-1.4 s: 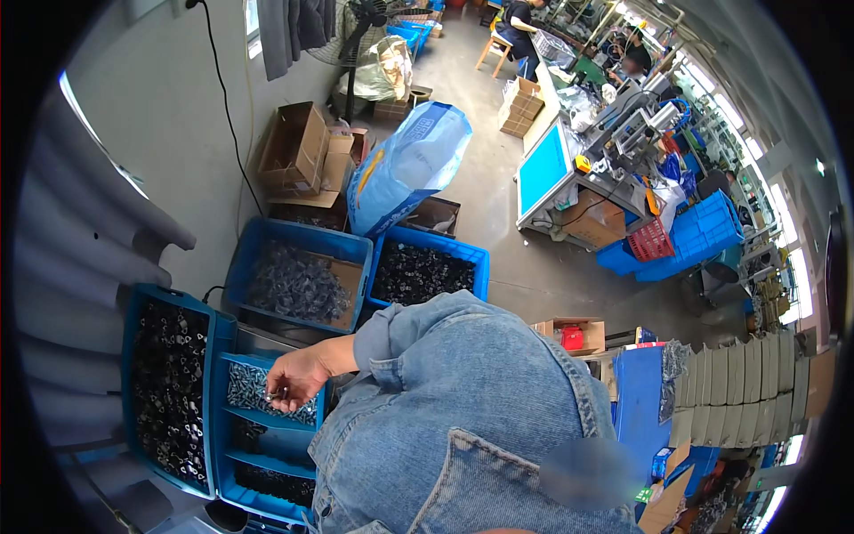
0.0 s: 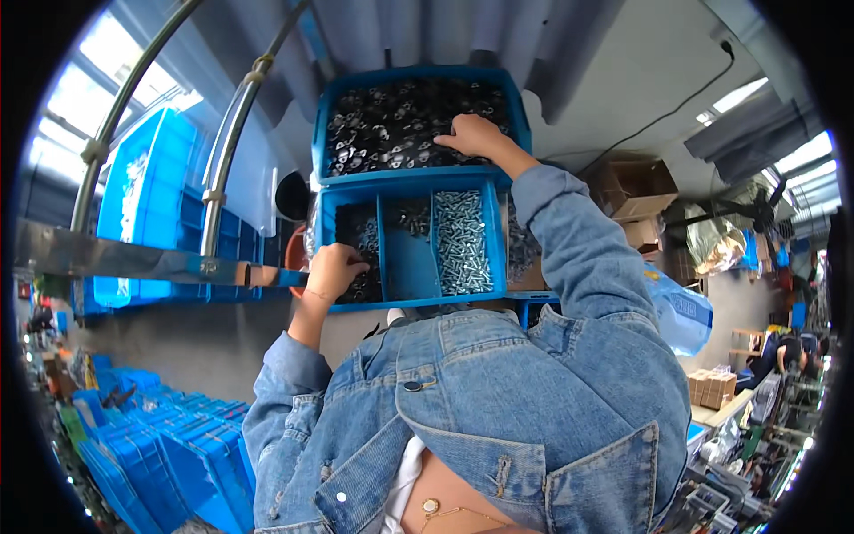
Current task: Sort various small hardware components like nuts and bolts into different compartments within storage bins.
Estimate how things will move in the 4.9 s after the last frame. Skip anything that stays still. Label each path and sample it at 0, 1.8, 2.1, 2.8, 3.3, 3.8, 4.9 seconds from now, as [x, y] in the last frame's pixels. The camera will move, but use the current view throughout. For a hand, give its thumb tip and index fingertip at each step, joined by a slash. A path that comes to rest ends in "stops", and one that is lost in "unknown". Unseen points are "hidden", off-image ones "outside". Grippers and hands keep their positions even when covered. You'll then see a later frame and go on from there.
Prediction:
handful of silver bolts and black clips: hidden [474, 265] [474, 247] [425, 240] hidden hidden hidden
handful of dark washers and bolts: hidden hidden [387, 217] [410, 239] hidden hidden hidden
left hand: [364, 267]/[358, 262] [384, 181]/[396, 195] [370, 203]/[404, 196] [408, 249]/[410, 231] [318, 313]/[312, 275] [331, 290]/[335, 276] [352, 247]/[357, 257]
right hand: [441, 138]/[457, 135] [485, 230]/[464, 242] [486, 227]/[460, 232] [428, 217]/[409, 223] [277, 170]/[287, 176] [445, 168]/[443, 160] [457, 252]/[453, 244]

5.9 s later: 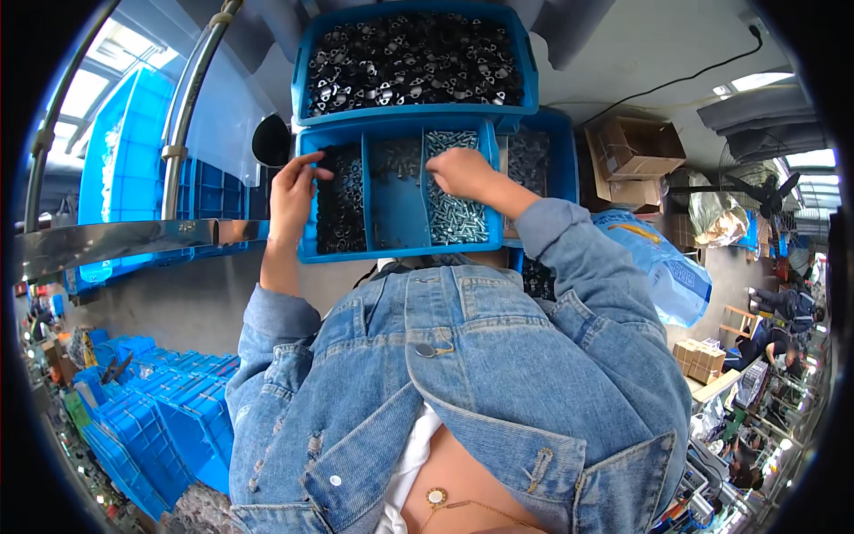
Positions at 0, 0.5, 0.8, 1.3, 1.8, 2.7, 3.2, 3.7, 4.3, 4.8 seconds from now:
handful of silver bolts and black clips: hidden hidden hidden hidden [457, 175] [315, 125] hidden hidden hidden hidden
handful of silver bolts and black clips: hidden hidden hidden hidden hidden hidden hidden hidden [485, 174] [481, 128]
left hand: [310, 165]/[323, 154] [390, 163]/[386, 165] [389, 171]/[385, 165] [364, 183]/[363, 180] [448, 178]/[451, 165] [292, 276]/[290, 250] [297, 258]/[294, 223] [352, 205]/[356, 198] [334, 206]/[339, 201] [348, 188]/[348, 195]
right hand: [439, 172]/[439, 172] [443, 175]/[444, 172] [472, 83]/[469, 92] [455, 55]/[458, 58] [455, 155]/[443, 156] [313, 97]/[298, 111] [429, 97]/[424, 93] [453, 202]/[445, 190] [486, 164]/[477, 161] [432, 71]/[448, 72]

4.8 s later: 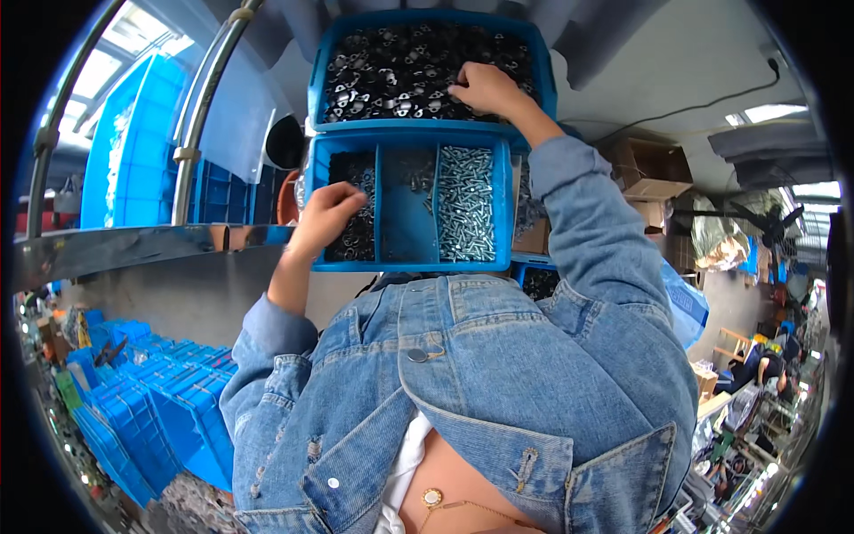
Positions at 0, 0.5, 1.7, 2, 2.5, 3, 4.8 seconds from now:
handful of silver bolts and black clips: [496, 146] [493, 105] [422, 172] hidden hidden hidden hidden
left hand: [359, 197]/[359, 204] [399, 173]/[397, 172] [317, 269]/[318, 250] [301, 266]/[302, 230] [303, 256]/[302, 231] [363, 211]/[365, 209] [360, 219]/[355, 217]
right hand: [450, 83]/[465, 85] [487, 94]/[484, 104] [427, 143]/[405, 153] [278, 102]/[276, 116] [449, 173]/[449, 154] [460, 217]/[451, 207] [456, 85]/[455, 97]

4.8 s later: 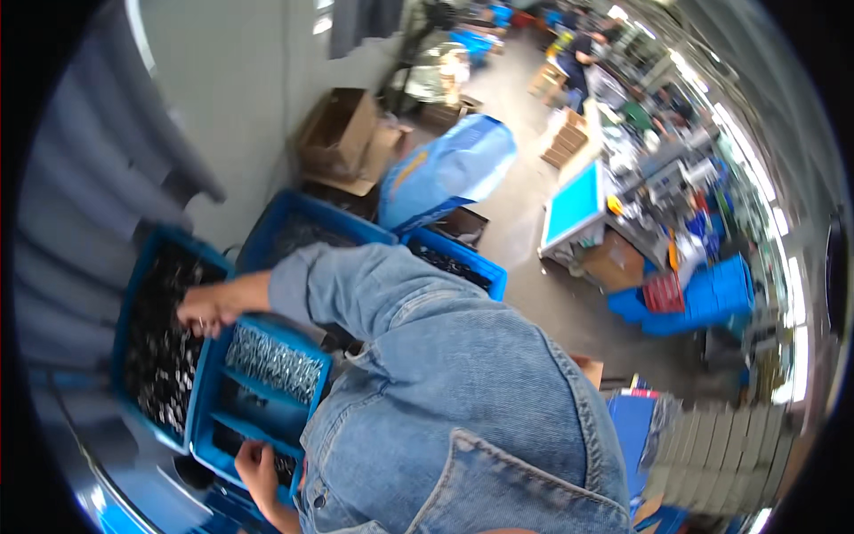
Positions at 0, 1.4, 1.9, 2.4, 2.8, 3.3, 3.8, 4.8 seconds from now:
handful of silver bolts and black clips: [204, 324] [297, 382] [185, 455] hidden hidden hidden hidden hidden
left hand: [266, 448]/[264, 450] [301, 428]/[292, 415] [293, 503]/[260, 491] [282, 498]/[263, 492] [246, 433]/[228, 416] [246, 435]/[243, 429] [222, 475]/[223, 466] [221, 439]/[234, 424]
right hand: [182, 324]/[191, 330] [284, 374]/[281, 384] [165, 449]/[176, 457] [251, 375]/[236, 367] [286, 380]/[280, 371] [278, 377]/[275, 372] [258, 365]/[259, 370] [249, 353]/[268, 357]

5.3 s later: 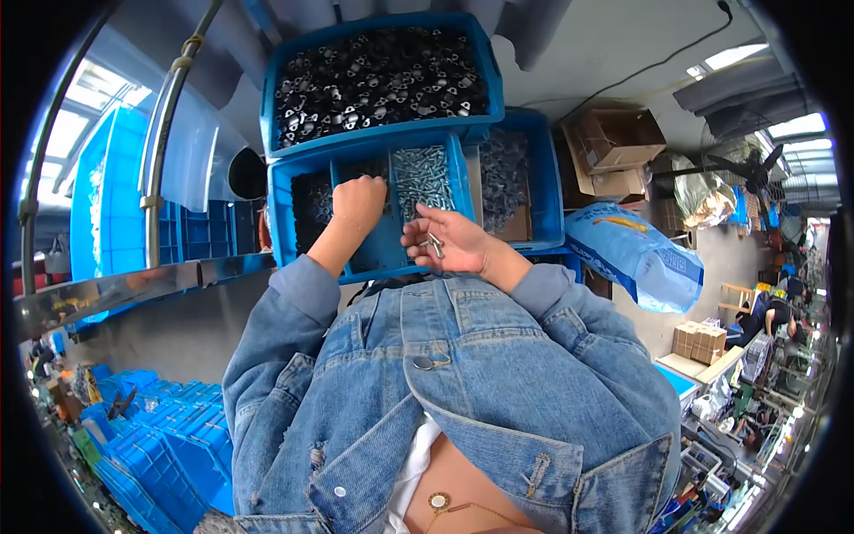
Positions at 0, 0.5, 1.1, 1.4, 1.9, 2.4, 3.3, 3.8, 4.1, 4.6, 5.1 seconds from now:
handful of silver bolts and black clips: [434, 244] [450, 222] hidden hidden hidden [422, 218] hidden hidden hidden hidden hidden
left hand: [375, 191]/[373, 192] [369, 201]/[365, 198] [350, 259]/[344, 256] [329, 243]/[326, 242] [426, 243]/[430, 233] [373, 276]/[376, 268] [291, 286]/[279, 254] [331, 229]/[332, 225] [327, 241]/[324, 236] [312, 249]/[313, 250] [327, 221]/[332, 226]
right hand: [418, 205]/[410, 230] [438, 195]/[427, 214] [420, 92]/[421, 91] [410, 74]/[414, 94] [407, 202]/[401, 208] [416, 200]/[406, 204] [366, 142]/[363, 129] [439, 225]/[428, 215] [430, 222]/[423, 217] [446, 201]/[433, 192] [418, 84]/[429, 71]

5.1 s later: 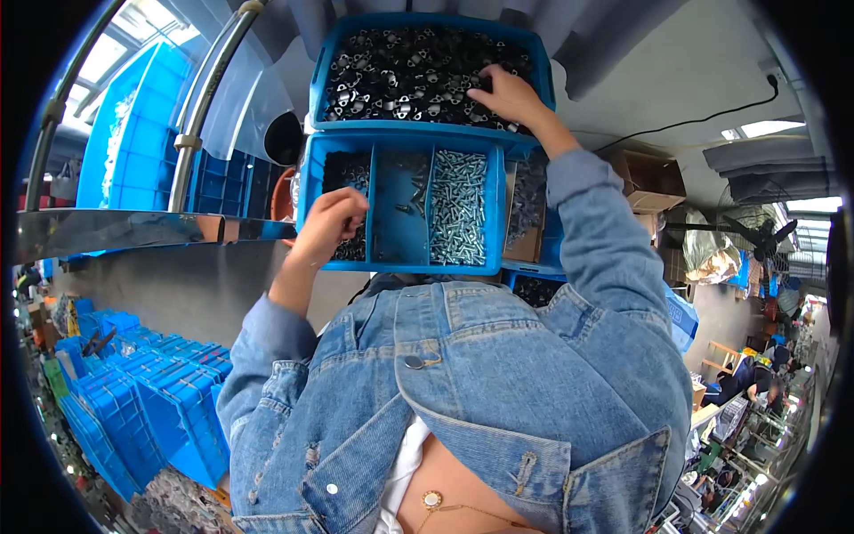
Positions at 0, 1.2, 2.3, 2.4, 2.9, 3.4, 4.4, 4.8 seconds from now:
handful of silver bolts and black clips: hidden hidden [472, 213] [467, 224] [448, 214] [300, 133] hidden hidden
handful of dark washers and bolts: hidden [346, 230] [420, 211] [451, 225] hidden hidden hidden hidden
left hand: [359, 204]/[363, 210] [356, 232]/[347, 227] [416, 217]/[415, 205] [437, 229]/[442, 217] [358, 244]/[362, 232] [296, 264]/[301, 223] [352, 217]/[355, 200] [359, 200]/[353, 178]
right hand: [472, 90]/[484, 80] [486, 110]/[496, 105] [485, 183]/[473, 189] [466, 199]/[452, 199] [453, 195]/[437, 199] [288, 90]/[304, 116] [457, 209]/[458, 209] [459, 213]/[457, 210]

